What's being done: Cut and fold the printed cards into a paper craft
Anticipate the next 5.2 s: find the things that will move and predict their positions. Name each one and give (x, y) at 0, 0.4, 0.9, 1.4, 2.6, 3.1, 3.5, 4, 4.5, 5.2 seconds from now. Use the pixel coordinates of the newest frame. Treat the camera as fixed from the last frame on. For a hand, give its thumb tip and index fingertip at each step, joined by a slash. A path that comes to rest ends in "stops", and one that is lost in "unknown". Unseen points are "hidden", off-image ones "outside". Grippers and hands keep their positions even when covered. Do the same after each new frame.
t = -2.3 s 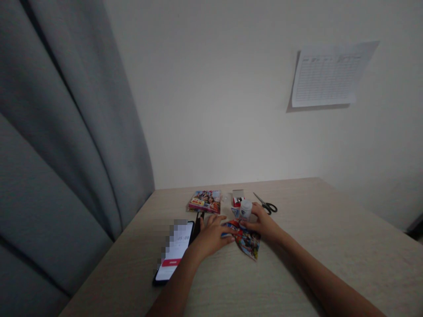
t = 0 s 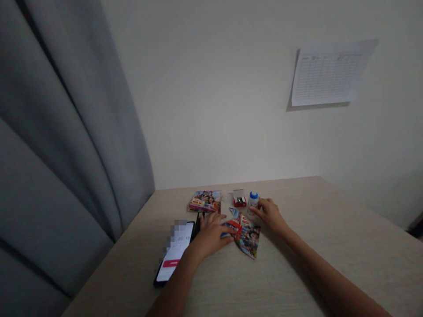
small glue bottle with blue cap: (253, 203) (252, 202) (252, 202) (246, 196) (230, 195) stops
right hand: (250, 208)/(253, 209) (249, 210)/(249, 205) (250, 209)/(251, 203) (245, 201)/(246, 194) (230, 198)/(231, 194) (235, 202)/(236, 192) (248, 214)/(247, 214) (256, 250)/(251, 240) (257, 255)/(249, 242) (252, 237)/(250, 237)

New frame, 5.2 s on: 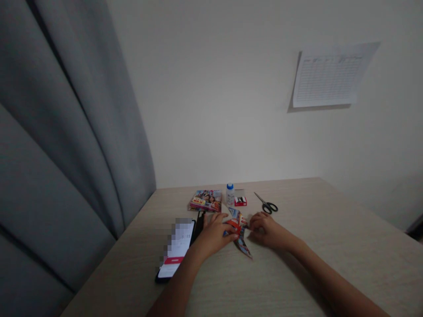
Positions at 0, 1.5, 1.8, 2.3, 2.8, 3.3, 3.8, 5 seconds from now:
right hand: (252, 236)/(249, 236) (249, 231)/(246, 230) (248, 230)/(245, 232) (251, 237)/(244, 228) stops

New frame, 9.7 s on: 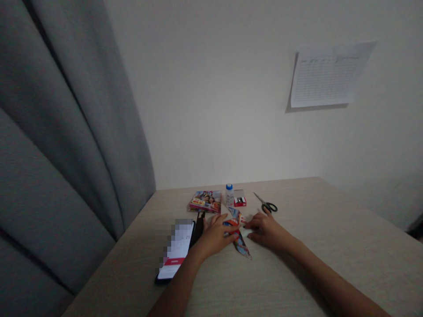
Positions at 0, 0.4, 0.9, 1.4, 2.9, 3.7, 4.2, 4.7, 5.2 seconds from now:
left hand: (237, 237)/(239, 230) (238, 237)/(239, 227) (236, 233)/(238, 228) (237, 233)/(239, 229) (239, 229)/(239, 231) stops

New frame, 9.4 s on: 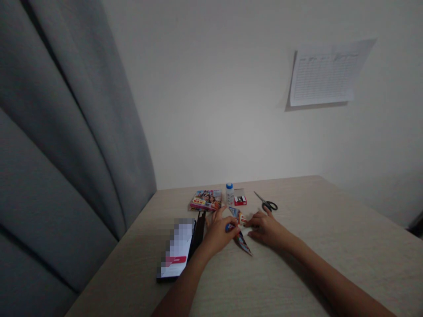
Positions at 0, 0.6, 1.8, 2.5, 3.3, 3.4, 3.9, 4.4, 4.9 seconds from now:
left hand: (238, 230)/(238, 226) (240, 228)/(239, 232) (237, 229)/(238, 233) (238, 230)/(239, 232) (231, 227)/(233, 218) stops
right hand: (251, 236)/(245, 228) (251, 236)/(244, 228) (249, 237)/(242, 228) (248, 239)/(242, 229) (250, 223)/(246, 221) (252, 218)/(248, 218) (249, 205)/(246, 204) (240, 197)/(240, 200) (243, 195)/(240, 197)

